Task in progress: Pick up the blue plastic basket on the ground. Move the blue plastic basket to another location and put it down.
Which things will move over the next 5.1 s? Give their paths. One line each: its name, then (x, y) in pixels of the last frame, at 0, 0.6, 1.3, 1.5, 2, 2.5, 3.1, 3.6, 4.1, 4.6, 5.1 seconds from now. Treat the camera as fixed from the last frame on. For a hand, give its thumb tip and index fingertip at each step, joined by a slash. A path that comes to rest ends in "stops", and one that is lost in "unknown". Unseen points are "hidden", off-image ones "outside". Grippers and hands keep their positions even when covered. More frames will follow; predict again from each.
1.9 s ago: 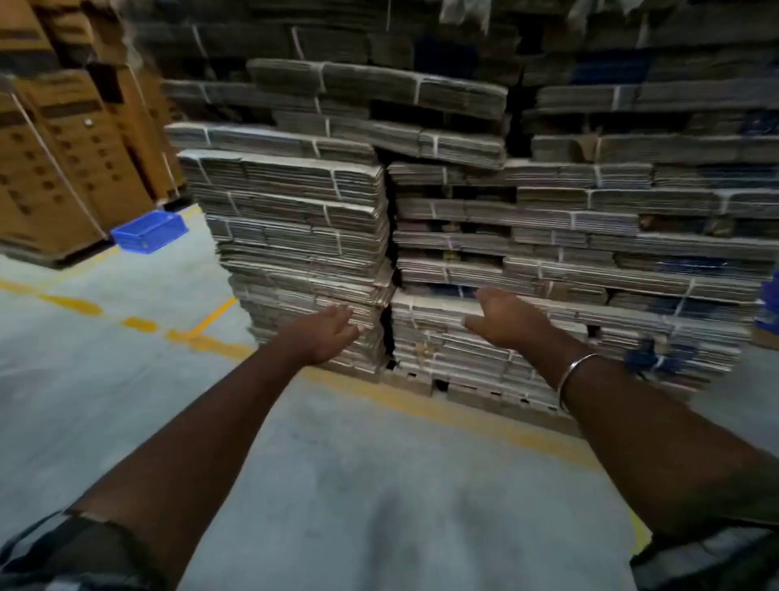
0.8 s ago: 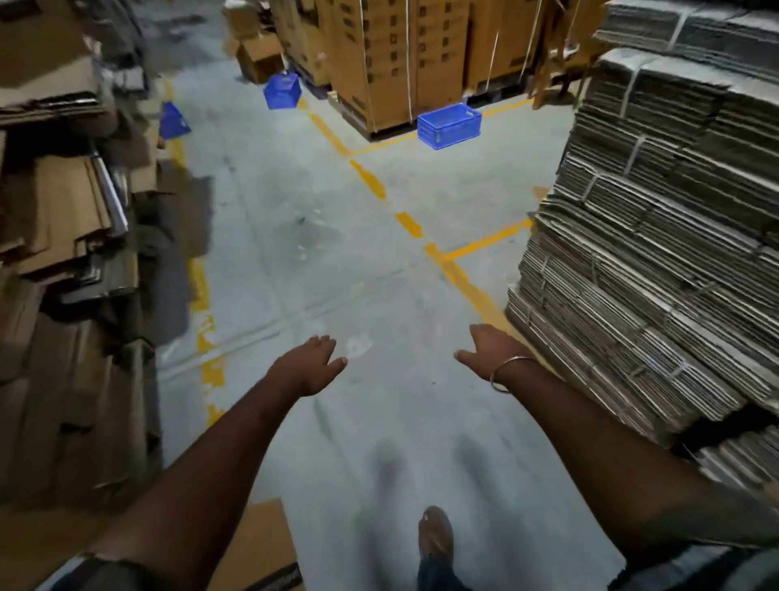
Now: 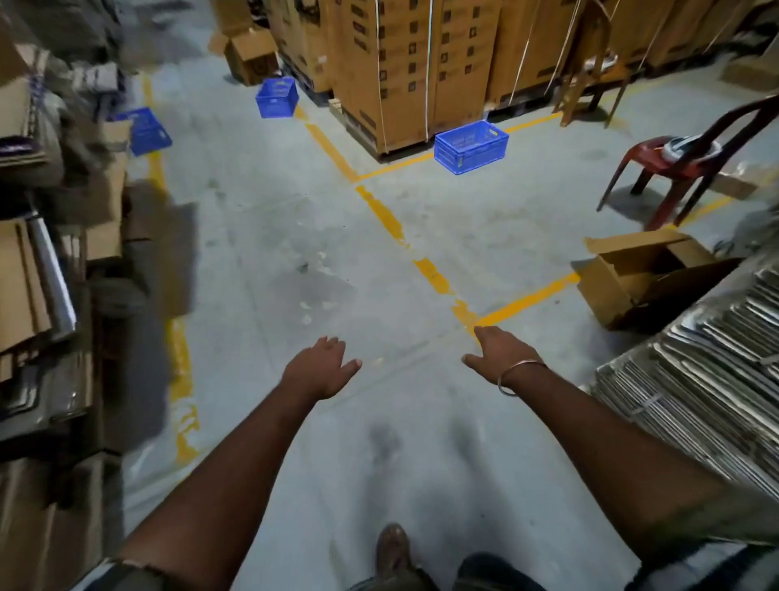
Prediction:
blue plastic basket: (471, 146) (471, 146) (471, 146) (471, 146) (471, 146) (471, 146) (471, 146) (471, 146) (467, 146) (464, 157) (484, 125)
left hand: (357, 360)/(341, 344) (381, 221)/(372, 216) (402, 132)/(396, 136) (412, 116)/(406, 119) (439, 85)/(431, 90) (452, 83)/(445, 90) (463, 72)/(456, 80) (484, 84)/(478, 92) (467, 135)/(455, 134) (454, 147)/(450, 144) (467, 104)/(459, 97)
right hand: (465, 357)/(479, 334) (463, 221)/(476, 215) (460, 134)/(469, 133) (466, 120)/(476, 120) (487, 93)/(495, 95) (492, 77)/(498, 80) (500, 63)/(505, 67) (517, 88)/(518, 92) (504, 128)/(500, 126) (498, 134)/(495, 131) (523, 96)/(522, 98)

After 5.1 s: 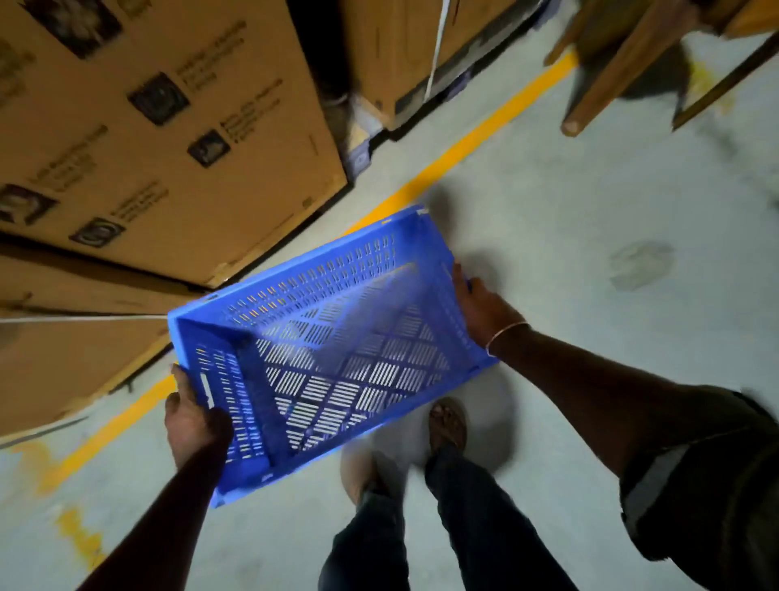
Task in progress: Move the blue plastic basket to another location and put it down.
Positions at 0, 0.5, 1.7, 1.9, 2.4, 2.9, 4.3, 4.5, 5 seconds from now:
blue plastic basket: (335, 353) (396, 349) outside outside outside outside hidden hidden hidden
left hand: (217, 416)/(177, 365) (41, 458)/outside unknown
right hand: (463, 290)/(462, 262) outside unknown

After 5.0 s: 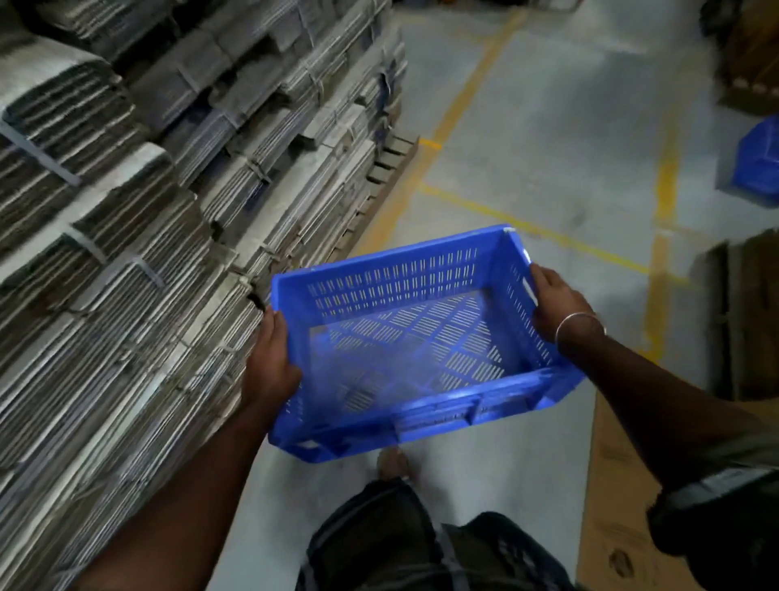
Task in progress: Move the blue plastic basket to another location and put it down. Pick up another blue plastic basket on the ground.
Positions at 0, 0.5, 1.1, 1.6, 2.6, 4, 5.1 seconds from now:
blue plastic basket: (417, 344) (393, 231) (398, 251) (372, 283) (369, 285) (481, 173) hidden
left hand: (292, 368)/(279, 314) (309, 313)/(285, 278) (369, 333)/(351, 323) (350, 341)/(332, 335) (362, 337)/(348, 332) (566, 151)/(541, 146) (663, 32)/(658, 25)
right hand: (538, 314)/(534, 267) (475, 214)/(459, 177) (436, 233)/(416, 225) (406, 259)/(388, 253) (400, 272)/(387, 260) (614, 162)/(618, 149) (707, 69)/(724, 67)

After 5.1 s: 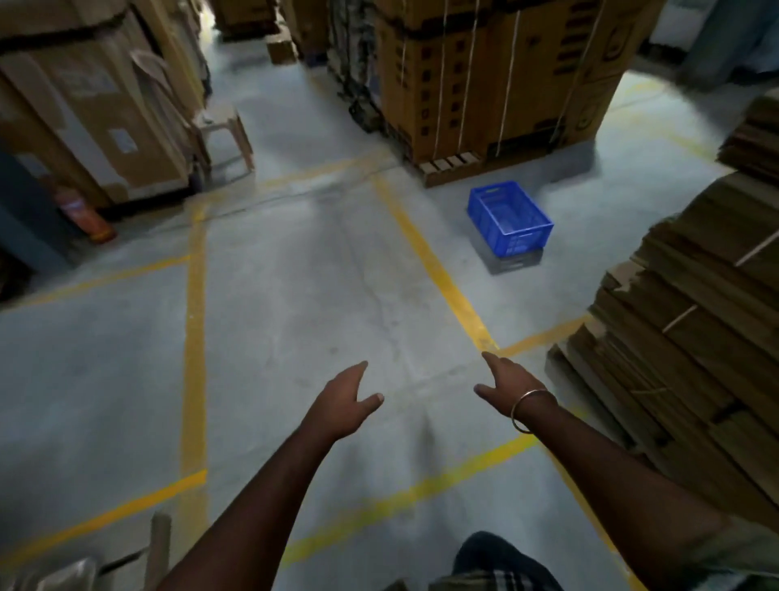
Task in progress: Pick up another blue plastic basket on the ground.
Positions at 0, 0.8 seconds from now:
left hand: (380, 394)/(361, 361) (441, 216)/(435, 202)
right hand: (476, 386)/(486, 353) (511, 232)/(526, 222)

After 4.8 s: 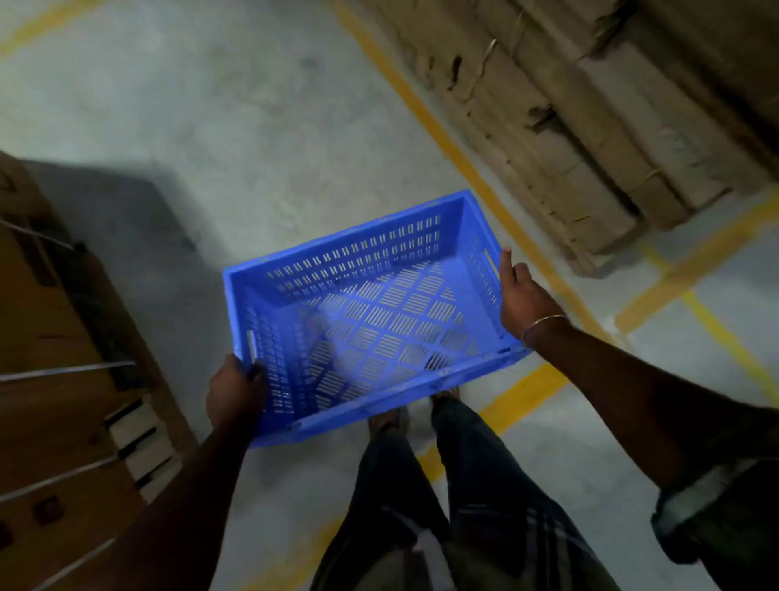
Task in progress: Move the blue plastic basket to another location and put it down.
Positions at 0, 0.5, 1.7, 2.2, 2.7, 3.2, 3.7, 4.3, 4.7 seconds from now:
blue plastic basket: (375, 320) (478, 354) outside outside outside outside outside outside outside
left hand: (260, 363)/(246, 378) (330, 316)/(308, 321) outside outside outside outside outside outside outside
right hand: (514, 300)/(516, 253) (667, 425)/(705, 370) outside outside outside outside outside outside outside

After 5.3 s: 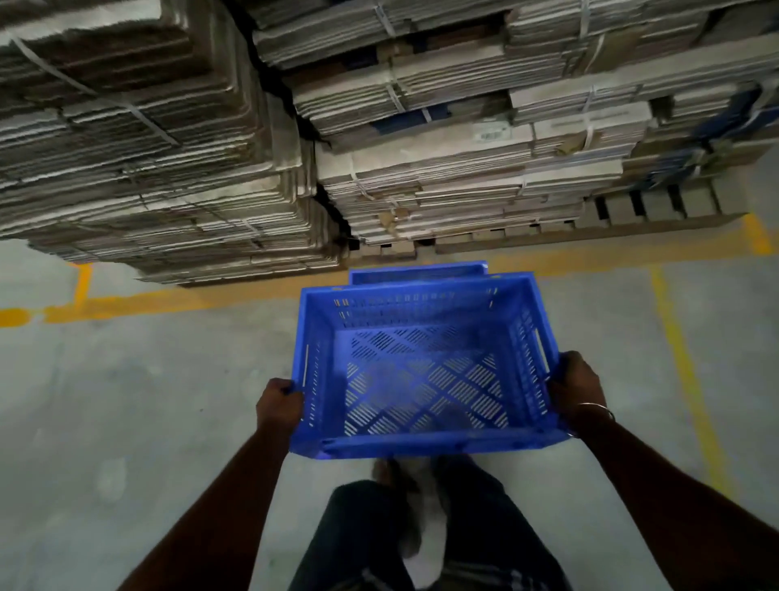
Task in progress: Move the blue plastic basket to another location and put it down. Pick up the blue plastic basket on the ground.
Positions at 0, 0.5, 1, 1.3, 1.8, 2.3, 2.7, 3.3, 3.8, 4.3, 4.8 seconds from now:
blue plastic basket: (424, 368) (419, 335) (417, 306) (417, 303) (416, 301) (415, 299) (414, 297) (414, 297) (414, 297) (414, 297) hidden
left hand: (297, 396)/(293, 386) (325, 354)/(320, 349) (335, 330)/(334, 321) (336, 330)/(337, 321) (357, 336)/(332, 320) (361, 350)/(345, 341) (363, 354)/(347, 326) (272, 451)/(247, 425) outside outside outside
right hand: (550, 387)/(559, 371) (508, 343)/(514, 341) (499, 309)/(500, 305) (499, 310)/(499, 306) (498, 327)/(508, 309) (485, 341)/(494, 331) (472, 348)/(481, 326) (388, 391)/(385, 356) (197, 498)/(194, 448) outside outside

